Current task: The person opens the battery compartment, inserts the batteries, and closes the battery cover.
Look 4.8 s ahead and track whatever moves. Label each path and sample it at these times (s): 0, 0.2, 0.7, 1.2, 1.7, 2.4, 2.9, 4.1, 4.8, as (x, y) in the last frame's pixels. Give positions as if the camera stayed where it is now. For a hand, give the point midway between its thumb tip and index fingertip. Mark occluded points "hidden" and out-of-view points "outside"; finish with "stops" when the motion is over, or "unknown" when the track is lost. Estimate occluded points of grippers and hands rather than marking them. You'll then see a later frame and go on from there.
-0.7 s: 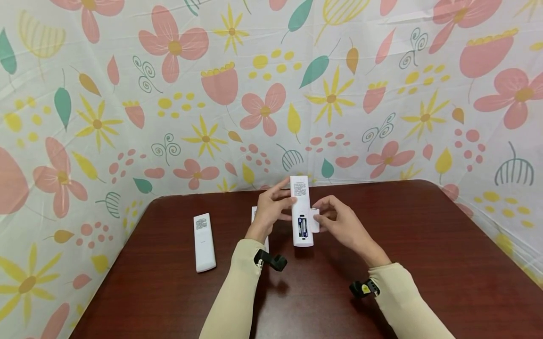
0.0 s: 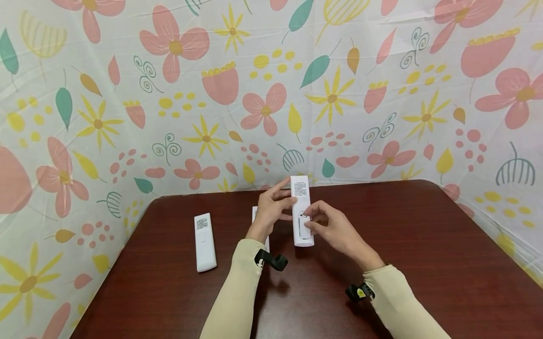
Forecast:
white remote control: (301, 211) (301, 211) (302, 212) (303, 212) (305, 213) (306, 214) (308, 213) (311, 223) (312, 226)
white battery cover: (305, 227) (305, 228) (305, 228) (305, 227) (306, 227) (307, 228) (309, 228) (312, 236) (314, 239)
left hand: (302, 187) (302, 187) (303, 188) (304, 187) (306, 188) (308, 189) (309, 189) (313, 205) (314, 211)
right hand: (315, 221) (315, 222) (315, 221) (319, 211) (319, 203) (320, 204) (322, 203) (323, 221) (322, 224)

